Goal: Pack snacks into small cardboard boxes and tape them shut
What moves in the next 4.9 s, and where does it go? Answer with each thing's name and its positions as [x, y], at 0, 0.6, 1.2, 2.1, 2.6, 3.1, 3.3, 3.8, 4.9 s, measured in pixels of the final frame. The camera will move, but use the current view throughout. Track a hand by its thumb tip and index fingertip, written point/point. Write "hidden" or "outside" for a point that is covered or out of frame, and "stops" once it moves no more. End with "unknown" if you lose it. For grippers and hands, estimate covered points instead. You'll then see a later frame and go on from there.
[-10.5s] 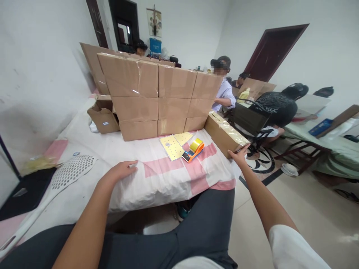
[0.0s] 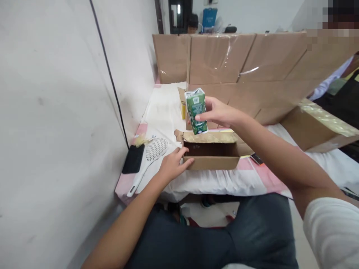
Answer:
long brown cardboard box: [210, 151] [216, 153] [212, 148] [215, 148] [217, 149] [217, 148] [216, 147] [219, 148] [220, 148]
green drink carton: [196, 111] [209, 138] [201, 146] [205, 152] [205, 151] [205, 150] [207, 149] hidden hidden
left hand: [192, 159]/[189, 153] [199, 160]/[195, 159] [199, 160]/[195, 158] [201, 163]/[197, 157] [201, 164]/[198, 157] [200, 161]/[197, 153] [199, 160]/[197, 151] [193, 153]/[176, 140] [198, 143]/[199, 131]
right hand: [192, 114]/[186, 104] [214, 151]/[205, 138] [209, 148]/[204, 140] [211, 151]/[206, 150] unknown

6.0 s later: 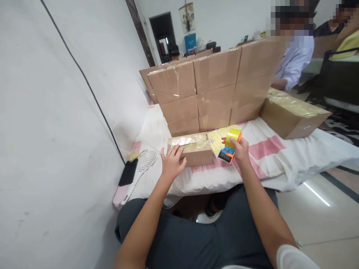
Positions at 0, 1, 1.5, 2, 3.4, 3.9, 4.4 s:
orange tape dispenser with yellow roll: [231, 146] [228, 155] hidden hidden [241, 147] stops
strip of clear tape: hidden [222, 175] [227, 183] [225, 174] [203, 163] [177, 138] [178, 144]
left hand: [184, 157]/[185, 147] [225, 177]/[223, 182] [226, 180]/[225, 186] [215, 173]/[216, 178] [204, 170]/[199, 158] [180, 152]/[171, 139] [179, 154]/[182, 148]
right hand: [230, 137]/[228, 137] [242, 142]/[234, 152] unknown

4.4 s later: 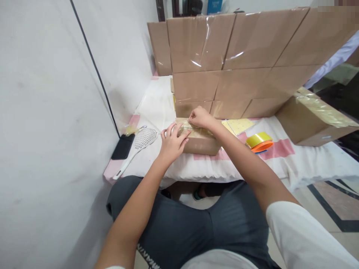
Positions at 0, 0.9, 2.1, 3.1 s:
long brown cardboard box: [197, 137] [198, 139] outside [341, 142]
left hand: [187, 139]/[190, 133] [183, 145]/[190, 141] [184, 155]/[193, 147] [186, 154]/[192, 147]
right hand: [189, 122]/[190, 121] [224, 149]/[224, 126] outside [331, 158]/outside

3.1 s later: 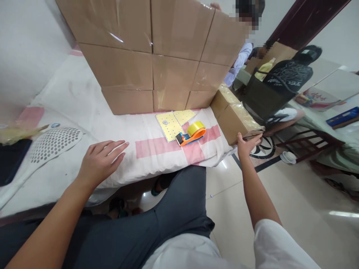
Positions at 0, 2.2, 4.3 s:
long brown cardboard box: [240, 123] [229, 106] [229, 106]
right hand: [237, 135]/[260, 134] [178, 145]/[176, 143] [141, 132]/[144, 115]

